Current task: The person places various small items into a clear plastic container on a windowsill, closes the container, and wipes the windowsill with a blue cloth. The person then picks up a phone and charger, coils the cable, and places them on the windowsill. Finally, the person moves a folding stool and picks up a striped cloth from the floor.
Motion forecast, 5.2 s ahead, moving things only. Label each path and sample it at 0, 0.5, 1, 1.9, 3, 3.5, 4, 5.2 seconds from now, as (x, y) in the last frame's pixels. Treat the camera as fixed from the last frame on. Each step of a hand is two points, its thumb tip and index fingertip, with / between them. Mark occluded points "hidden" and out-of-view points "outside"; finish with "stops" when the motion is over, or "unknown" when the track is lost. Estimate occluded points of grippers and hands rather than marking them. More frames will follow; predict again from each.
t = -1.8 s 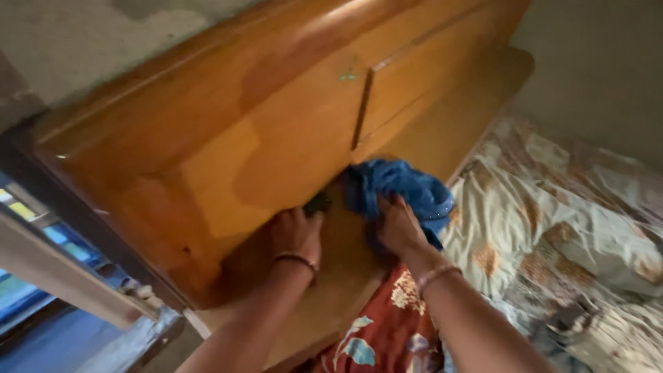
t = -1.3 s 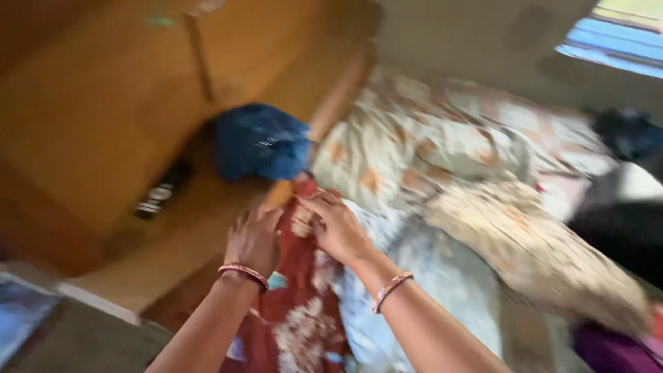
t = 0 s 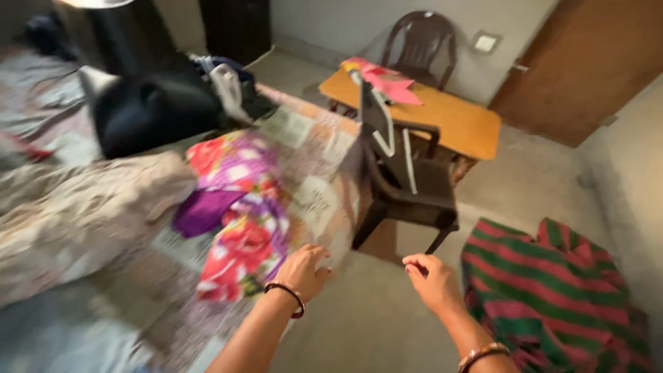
brown plastic armchair: (409, 192) (409, 192) (409, 192) (410, 183) (370, 168) (385, 174) (402, 152) (378, 112)
dark folding lap table with white legs: (388, 140) (388, 140) (388, 140) (388, 140) (388, 140) (371, 84) (405, 47) (387, 5)
left hand: (328, 265)/(328, 249) (391, 211)/(387, 198) (351, 173)/(338, 157) (338, 167)/(311, 168) (310, 189)/(276, 190) (303, 177)/(285, 183) (305, 130)/(289, 139) (291, 31)/(276, 46)
right hand: (408, 266)/(407, 259) (485, 211)/(482, 204) (464, 170)/(460, 165) (427, 129)/(423, 124) (397, 133)/(397, 111) (416, 137)/(422, 139) (434, 101)/(437, 107) (444, 77)/(447, 84)

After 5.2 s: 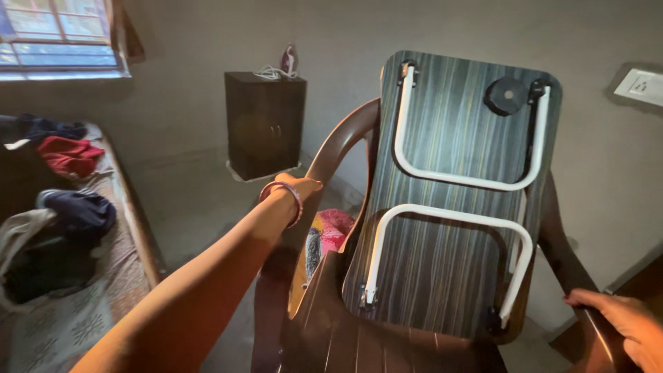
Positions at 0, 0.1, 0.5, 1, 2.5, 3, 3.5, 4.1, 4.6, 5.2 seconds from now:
brown plastic armchair: (409, 332) (414, 342) (411, 345) (391, 329) outside stops
dark folding lap table with white legs: (458, 197) (471, 200) (488, 228) (474, 206) (491, 251) (491, 251) hidden hidden hidden hidden
left hand: (320, 184)/(303, 194) (335, 184)/(317, 191) (368, 184)/(355, 185) (364, 176)/(349, 154) (329, 249)/(354, 212) outside outside outside outside outside
right hand: (573, 298)/(579, 309) (589, 321)/(598, 337) (586, 372)/outside (542, 328)/(590, 345) outside/(580, 367) outside unknown

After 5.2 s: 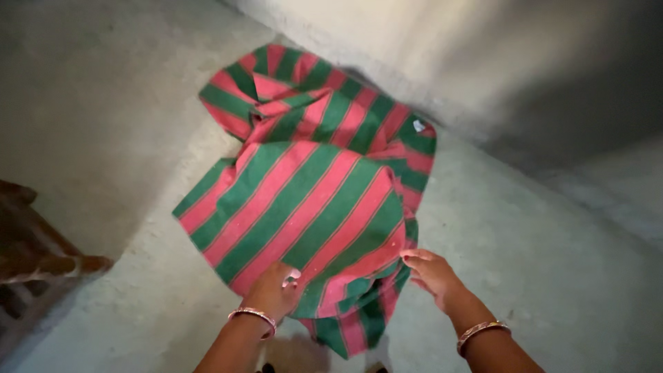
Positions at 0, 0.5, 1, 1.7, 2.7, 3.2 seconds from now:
red and green striped cloth: (316, 197) (319, 196) (290, 228) (290, 338) (336, 284) (328, 255)
left hand: (295, 286)/(295, 278) (277, 291)/(278, 282) (301, 297)/(272, 250) (267, 261)/(271, 250) (319, 303)/(258, 263) (282, 201)/(259, 199)
right hand: (407, 258)/(402, 255) (381, 248)/(373, 255) (334, 234)/(308, 240) (363, 257)/(338, 246) (376, 74)/(368, 79) (407, 37)/(396, 42)

